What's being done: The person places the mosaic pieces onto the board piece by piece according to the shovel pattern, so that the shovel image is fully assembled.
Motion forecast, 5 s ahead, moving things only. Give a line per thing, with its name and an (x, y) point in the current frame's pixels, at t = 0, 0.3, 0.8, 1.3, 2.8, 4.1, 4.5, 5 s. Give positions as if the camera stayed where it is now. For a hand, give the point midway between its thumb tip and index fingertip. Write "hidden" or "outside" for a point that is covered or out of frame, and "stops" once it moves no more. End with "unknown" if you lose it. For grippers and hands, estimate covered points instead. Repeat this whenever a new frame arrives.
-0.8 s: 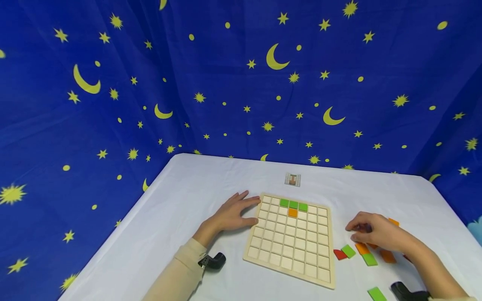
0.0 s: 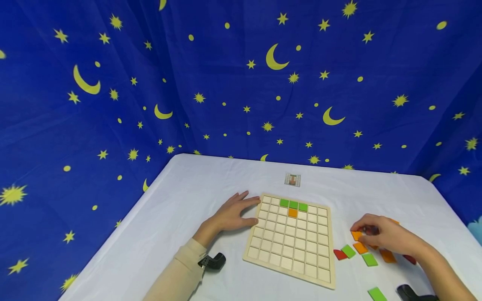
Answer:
orange square tile: (358, 236) (356, 234) (353, 233) (349, 230) (337, 227) (324, 223) (317, 222) (312, 222)
right hand: (351, 236) (352, 235) (350, 235) (345, 233) (334, 228) (321, 225) (314, 225) (309, 224)

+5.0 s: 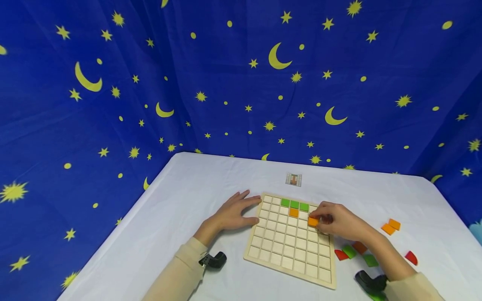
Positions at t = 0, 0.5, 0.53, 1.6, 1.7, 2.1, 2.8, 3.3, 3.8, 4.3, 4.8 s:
orange square tile: (313, 222) (308, 219) (307, 219) (295, 221) stops
right hand: (311, 224) (305, 220) (305, 220) (293, 223) (292, 223) (291, 223) (293, 221) (300, 222) (307, 224) (315, 225) (322, 225)

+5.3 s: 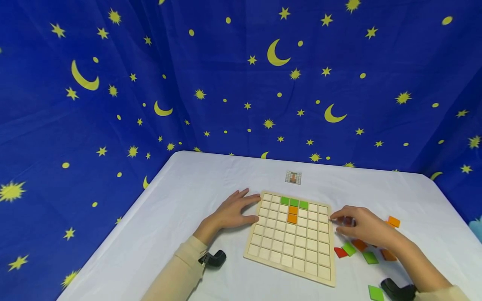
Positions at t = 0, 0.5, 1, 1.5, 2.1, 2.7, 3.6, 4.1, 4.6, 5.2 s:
orange square tile: (360, 245) (360, 245) (360, 245) (359, 243) (360, 241) (353, 238) (340, 234) (335, 233) (330, 232) (325, 231)
green square tile: (376, 293) (376, 293) (376, 293) (376, 293) (376, 293) (376, 293) (376, 293) (372, 292) (367, 291) (364, 290)
right hand: (330, 226) (338, 230) (345, 236) (351, 243) (355, 244) (348, 240) (334, 236) (329, 236) (325, 234) (320, 233)

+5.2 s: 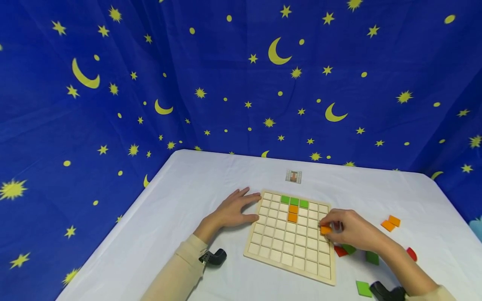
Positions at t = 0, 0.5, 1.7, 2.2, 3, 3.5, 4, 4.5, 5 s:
orange square tile: (325, 230) (321, 230) (307, 230) (301, 228) (291, 226) stops
green square tile: (364, 288) (359, 288) (350, 288) (347, 289) stops
right hand: (320, 232) (316, 232) (301, 231) (295, 230) (286, 227) (286, 228) (290, 229) (300, 228) (313, 229)

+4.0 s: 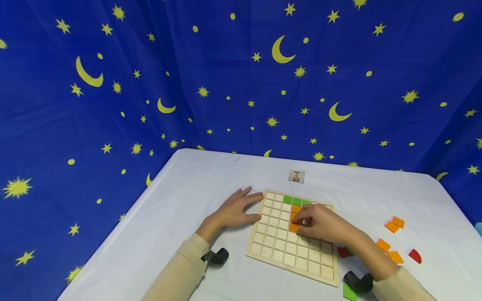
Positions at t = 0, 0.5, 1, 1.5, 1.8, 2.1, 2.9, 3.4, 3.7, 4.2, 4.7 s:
right hand: (292, 229) (303, 228) (315, 229) (328, 230) (334, 229) (339, 230) (352, 233) (360, 235) (364, 237) (369, 241) (375, 245)

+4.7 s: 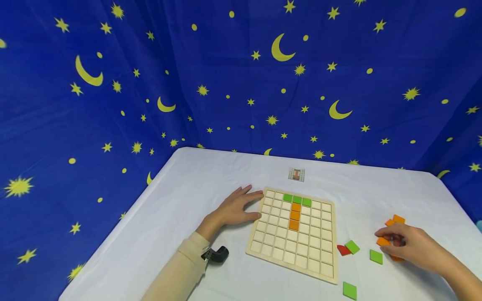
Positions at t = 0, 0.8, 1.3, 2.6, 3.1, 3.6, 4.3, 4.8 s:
orange square tile: (383, 242) (372, 237) (361, 233) (335, 226) (326, 226) (315, 228) (301, 229) (293, 232)
right hand: (375, 243) (364, 238) (354, 235) (329, 227) (319, 228) (309, 230) (295, 231) (287, 235)

